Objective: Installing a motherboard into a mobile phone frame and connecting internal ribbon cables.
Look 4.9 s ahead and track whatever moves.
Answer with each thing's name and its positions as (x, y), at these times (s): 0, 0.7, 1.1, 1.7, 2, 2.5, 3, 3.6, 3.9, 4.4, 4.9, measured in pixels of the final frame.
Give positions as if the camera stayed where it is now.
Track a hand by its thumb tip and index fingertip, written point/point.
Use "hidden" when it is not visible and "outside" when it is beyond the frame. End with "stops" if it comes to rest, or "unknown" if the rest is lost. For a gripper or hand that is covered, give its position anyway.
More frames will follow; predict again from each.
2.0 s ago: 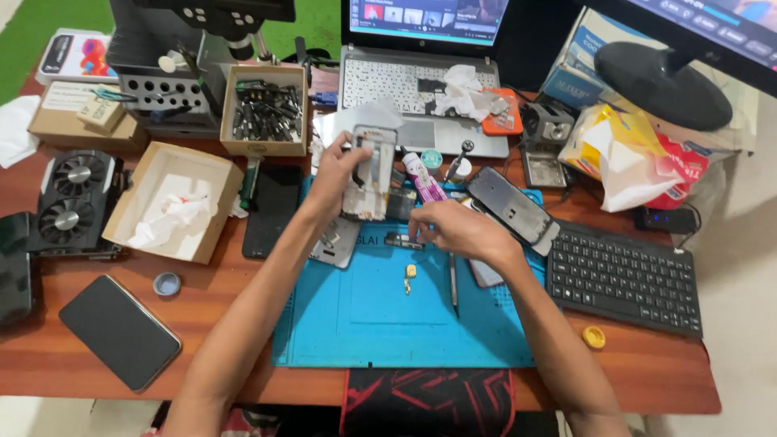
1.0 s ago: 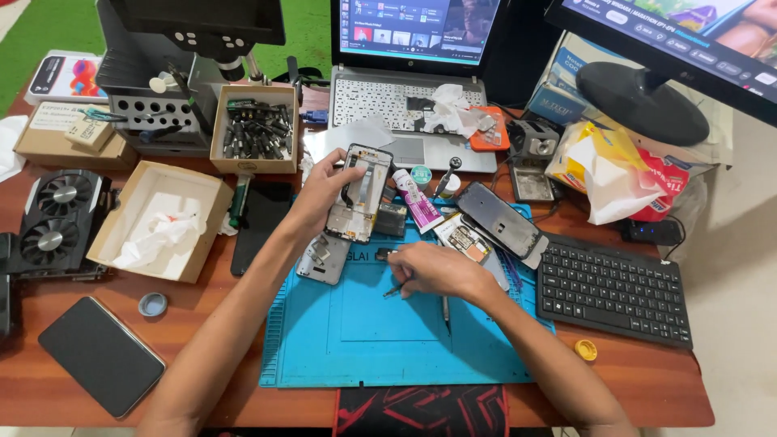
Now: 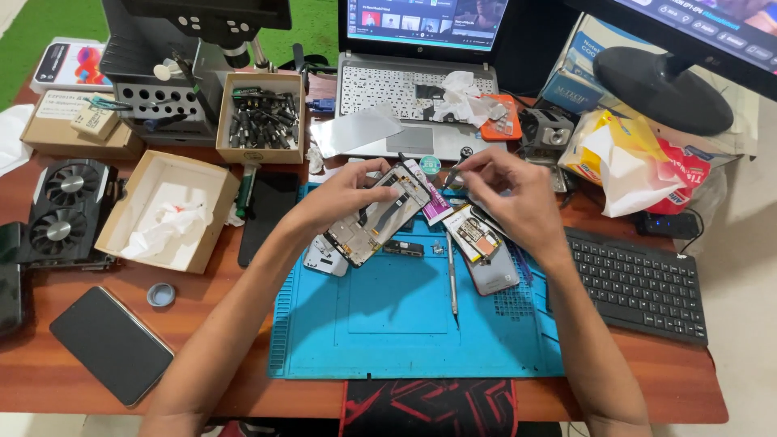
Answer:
phone frame with black ribbon cables: (378, 215) (385, 231) (388, 232) (389, 235) (390, 233) stops
small green circuit board: (452, 176) (426, 192) (419, 192) (416, 192) (418, 191) (418, 185) stops
left hand: (393, 192)/(389, 187) (415, 211)/(415, 207) (416, 215)/(416, 212) (415, 198)/(405, 212) (417, 196)/(405, 211) (417, 189)/(406, 203) (411, 182)/(403, 198) (411, 187)/(407, 199) stops
right hand: (462, 179)/(459, 168) (429, 194)/(428, 180) (423, 198)/(423, 184) (420, 199)/(420, 182) (421, 198)/(422, 182) (423, 192)/(422, 175) (424, 191)/(424, 170) (427, 192)/(422, 179) (423, 192)/(420, 182) stops

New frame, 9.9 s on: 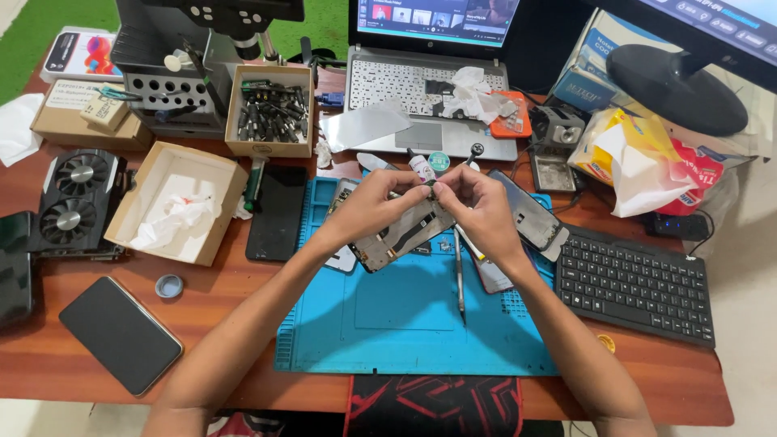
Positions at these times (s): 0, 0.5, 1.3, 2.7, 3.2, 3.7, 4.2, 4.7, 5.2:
phone frame with black ribbon cables: (402, 227) (407, 228) (414, 153) (400, 143) (406, 144) (407, 147) (411, 147) (411, 149) (412, 156)
small green circuit board: (431, 188) (435, 188) (461, 178) (413, 195) (417, 194) (424, 198) (432, 203) stops
left hand: (425, 188)/(427, 203) (424, 188)/(428, 186) (434, 181)/(382, 130) (396, 159)/(400, 112) (410, 187)/(415, 121) (418, 203)/(417, 127) (419, 206)/(418, 118) (416, 205)/(413, 113) (420, 208)/(423, 135)
right hand: (433, 186)/(429, 186) (435, 183)/(429, 181) (474, 170)/(471, 169) (437, 200)/(427, 193) (442, 200)/(431, 194) (440, 199)/(434, 195) (445, 202)/(456, 196) (442, 200)/(436, 197) (441, 204)/(436, 198)

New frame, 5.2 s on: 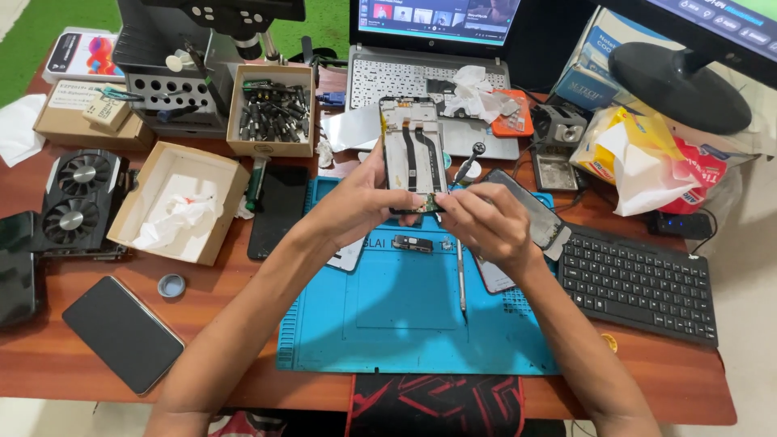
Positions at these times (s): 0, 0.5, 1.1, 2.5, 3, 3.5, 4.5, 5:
phone frame with black ribbon cables: (413, 155) (408, 132) (411, 141) (421, 151) (429, 165) (423, 160) (415, 158) (415, 159)
small green circuit board: (430, 204) (435, 192) (434, 198) (434, 208) (436, 221) (440, 212) (430, 205) (430, 205)
left hand: (421, 208)/(424, 134) (423, 200)/(412, 112) (422, 202)/(412, 111) (420, 212)/(403, 119) (424, 223)/(420, 128) (426, 214)/(429, 131) (421, 207)/(423, 141) (422, 207)/(424, 138)
right hand: (442, 204)/(437, 198) (465, 175)/(447, 169) (446, 190)/(441, 177) (443, 201)/(443, 192) (447, 195)/(447, 187) (474, 164)/(476, 154) (434, 203)/(437, 198) (438, 206)/(437, 201)

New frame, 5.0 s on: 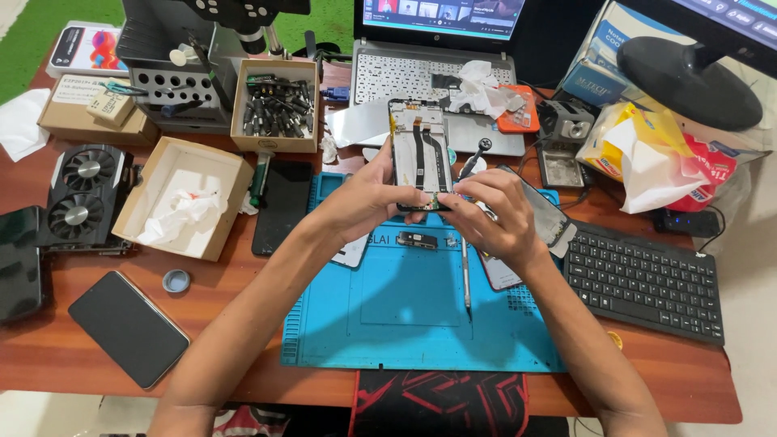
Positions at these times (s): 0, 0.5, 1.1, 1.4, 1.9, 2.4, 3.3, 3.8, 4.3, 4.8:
left hand: (427, 203)/(429, 133) (426, 202)/(430, 141) (425, 205)/(427, 138) (428, 206)/(431, 133) (428, 208)/(432, 136) (424, 212)/(430, 145) (430, 206)/(438, 141) (423, 206)/(426, 126) (424, 212)/(413, 120) (426, 211)/(409, 116)
right hand: (443, 202)/(442, 197) (440, 200)/(438, 198) (440, 201)/(442, 195) (445, 205)/(443, 201) (444, 207)/(441, 202) (437, 207)/(440, 196) (442, 208)/(441, 208) (445, 229)/(456, 183) (450, 197)/(444, 178) (442, 200)/(443, 177)

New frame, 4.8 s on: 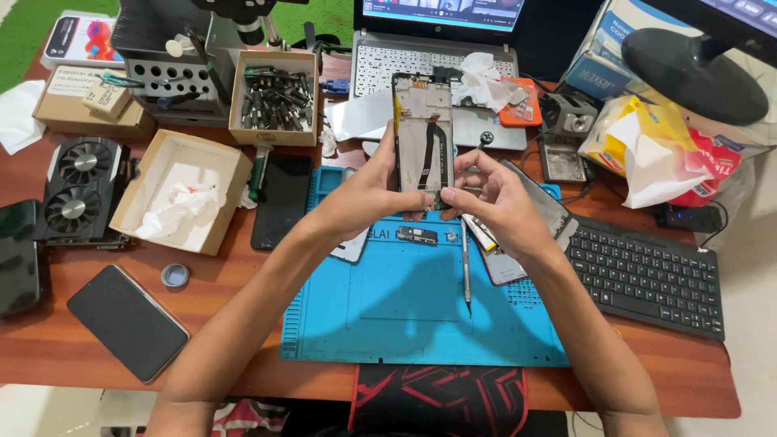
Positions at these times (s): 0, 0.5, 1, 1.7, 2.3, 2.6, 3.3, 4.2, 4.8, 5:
phone frame with black ribbon cables: (424, 142) (424, 142) (420, 141) (428, 146) (428, 151) (423, 162) (436, 177) (359, 185) (345, 182) (346, 186)
small green circuit board: (437, 200) (436, 200) (435, 197) (445, 202) (443, 204) (434, 212) (437, 233) (368, 229) (364, 220) (359, 228)
left hand: (427, 205)/(410, 108) (426, 204)/(411, 110) (431, 201)/(426, 113) (431, 204)/(430, 111) (416, 140)/(427, 119) (410, 155)/(422, 141) (437, 174)/(449, 155) (357, 179)/(364, 158) (333, 173)/(330, 151) (337, 176)/(332, 152)
right hand: (443, 193)/(444, 170) (441, 199)/(443, 175) (438, 197)/(443, 171) (447, 189)/(437, 165) (448, 198)/(441, 170) (448, 197)/(436, 181) (458, 179)/(456, 175) (443, 211)/(447, 213) (426, 244)/(421, 231) (426, 242)/(421, 233)

